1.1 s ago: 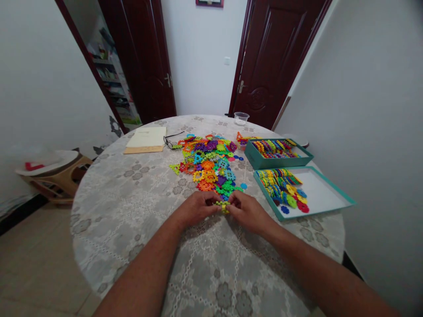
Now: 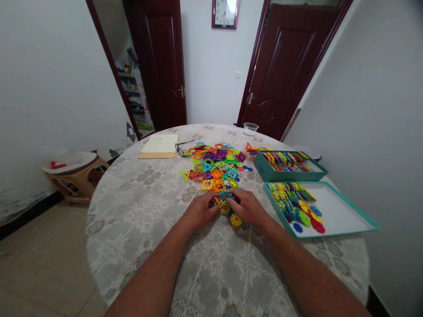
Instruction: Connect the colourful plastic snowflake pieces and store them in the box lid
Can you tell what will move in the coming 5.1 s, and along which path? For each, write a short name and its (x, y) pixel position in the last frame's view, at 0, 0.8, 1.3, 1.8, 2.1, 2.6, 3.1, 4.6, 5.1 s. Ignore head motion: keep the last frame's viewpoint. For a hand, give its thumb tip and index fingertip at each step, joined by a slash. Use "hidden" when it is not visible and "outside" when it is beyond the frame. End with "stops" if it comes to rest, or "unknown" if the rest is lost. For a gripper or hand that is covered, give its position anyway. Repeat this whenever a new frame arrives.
stack of lime green lattice pieces: (221, 205) (224, 211) (222, 213) (227, 216) (227, 217) (226, 215) stops
left hand: (220, 208)/(222, 200) (220, 212)/(224, 208) (218, 213)/(224, 208) (223, 219)/(225, 210) (222, 218)/(225, 214) (223, 217)/(227, 211) (221, 217)/(220, 212) (220, 221)/(221, 211) (219, 221)/(219, 212)
right hand: (229, 198)/(225, 196) (234, 193)/(233, 190) (240, 191)/(242, 199) (236, 205)/(237, 207) (237, 212)/(235, 206) (233, 211)/(234, 210) (224, 212)/(221, 207) (236, 194)/(237, 197) (234, 199)/(237, 206)

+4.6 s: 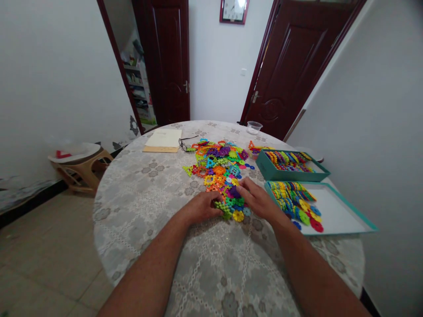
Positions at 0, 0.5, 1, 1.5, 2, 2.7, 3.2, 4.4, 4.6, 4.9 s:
stack of lime green lattice pieces: (224, 209) (225, 208) (225, 206) (223, 205) (254, 195) (325, 165) (315, 158) (311, 165) stops
stack of purple and orange gear pieces: (234, 192) (234, 191) (234, 191) (234, 191) (234, 191) (234, 191) (234, 191) (235, 196) (236, 197) (245, 190)
left hand: (221, 214)/(223, 206) (220, 215)/(221, 206) (220, 215)/(223, 202) (225, 211)/(227, 202) (228, 204)/(225, 195) (212, 183)/(209, 184) (209, 182)/(206, 184) (215, 196)/(212, 187) (214, 196)/(211, 192) (210, 187)/(209, 190)
right hand: (238, 189)/(239, 193) (236, 194)/(238, 201) (233, 202)/(237, 213) (224, 212)/(221, 203) (254, 200)/(255, 197) (325, 169)/(322, 169) (317, 160)/(318, 160) (233, 202)/(234, 192) (238, 199)/(235, 197) (246, 193)/(245, 197)

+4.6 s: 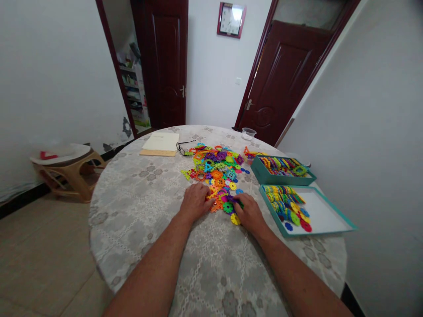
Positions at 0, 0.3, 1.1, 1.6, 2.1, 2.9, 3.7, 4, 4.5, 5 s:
stack of purple and orange gear pieces: (233, 200) (241, 194) (214, 208) (214, 208) (218, 207) (236, 196) (237, 199) (237, 198) (237, 193) (243, 189)
left hand: (213, 200)/(209, 195) (209, 191)/(208, 194) (202, 186)/(205, 188) (205, 186)/(208, 192) (211, 186)/(211, 191) (220, 199)/(220, 197) (223, 202)/(218, 203) (225, 202)/(219, 203) (227, 200)/(220, 198) (223, 195)/(219, 190)
right hand: (235, 202)/(232, 200) (243, 196)/(242, 200) (216, 214)/(214, 203) (215, 214)/(215, 203) (221, 212)/(220, 209) (238, 198)/(236, 201) (239, 200)/(239, 202) (239, 199)/(238, 202) (239, 194)/(235, 192) (244, 188)/(242, 187)

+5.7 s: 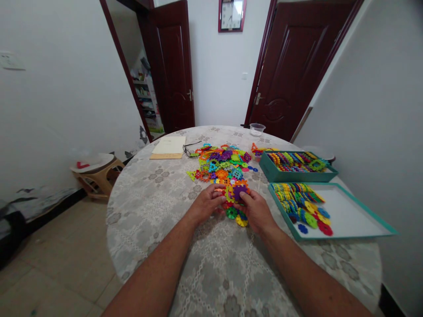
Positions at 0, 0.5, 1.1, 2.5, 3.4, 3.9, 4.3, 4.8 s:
stack of purple and orange gear pieces: (238, 193) (236, 196) (227, 207) (231, 205) (311, 163) stops
stack of green snowflake pieces: (252, 201) (252, 201) (252, 201) (252, 201) (252, 201) (252, 201) (252, 201) (247, 209)
left hand: (229, 198)/(226, 189) (227, 195)/(223, 188) (223, 211)/(227, 204) (222, 200)/(222, 198) (223, 197)/(221, 198) (223, 197)/(222, 199) (223, 203)/(222, 199) (224, 204)/(223, 200)
right hand: (240, 191)/(239, 192) (238, 197)/(236, 195) (234, 212)/(231, 205) (234, 212)/(232, 202) (311, 162)/(318, 162) (317, 160)/(323, 158) (275, 192)/(271, 189) (245, 215)/(242, 207)

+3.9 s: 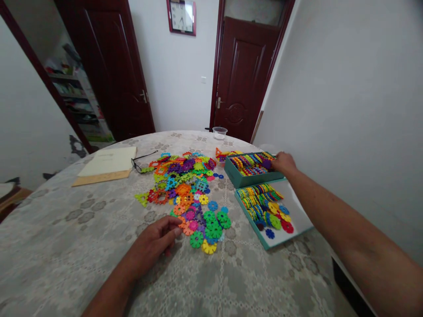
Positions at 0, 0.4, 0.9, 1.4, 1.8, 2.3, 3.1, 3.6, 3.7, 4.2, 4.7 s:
stack of green snowflake pieces: (215, 225) (215, 225) (215, 232) (220, 228) (208, 241) (224, 221) (224, 223) (206, 238) (202, 240) (203, 242) (207, 243)
left hand: (184, 226)/(184, 225) (185, 233)/(185, 226) (185, 234)/(186, 226) (190, 239)/(190, 230) (198, 243)/(200, 243) (196, 240)/(194, 240) (194, 240)/(191, 247) (193, 239)/(193, 245) (194, 241)/(196, 245) (193, 241)/(202, 230) (200, 249)/(206, 240)
right hand: (274, 160)/(278, 158) (241, 206)/(237, 203) (213, 239)/(210, 228) (220, 226)/(215, 226) (206, 240)/(201, 240) (229, 221)/(222, 209) (224, 225)/(223, 213) (213, 240)/(212, 236) (210, 242)/(208, 236) (212, 245)/(210, 243) (211, 245)/(204, 233)

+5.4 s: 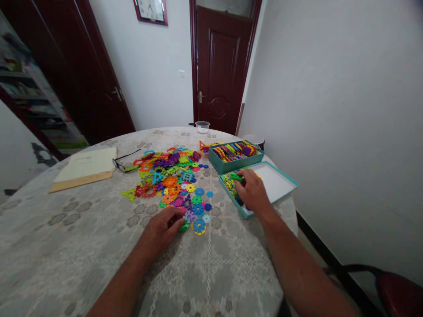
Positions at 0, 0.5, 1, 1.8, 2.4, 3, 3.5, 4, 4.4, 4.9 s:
stack of green snowflake pieces: (237, 178) (253, 183) (255, 186) stops
blue and yellow snowflake pieces: (199, 227) (199, 227) (199, 227) (202, 225) (208, 218) (210, 217) (211, 218) (212, 209) (210, 212) (205, 206)
left hand: (185, 220)/(186, 216) (187, 232)/(189, 220) (183, 226)/(185, 214) (182, 226)/(188, 214) (187, 231)/(189, 216) (187, 227)/(187, 214) (188, 227)/(188, 218) (180, 227)/(182, 217) (181, 228)/(180, 225) (183, 229)/(185, 222)
right hand: (237, 183)/(235, 179) (255, 184)/(256, 180) (265, 175)/(257, 172) (201, 231)/(201, 225) (206, 220)/(199, 215) (210, 222)/(209, 215) (212, 221)/(210, 215) (210, 216)/(210, 209) (210, 218)/(208, 213) (204, 212)/(202, 205)

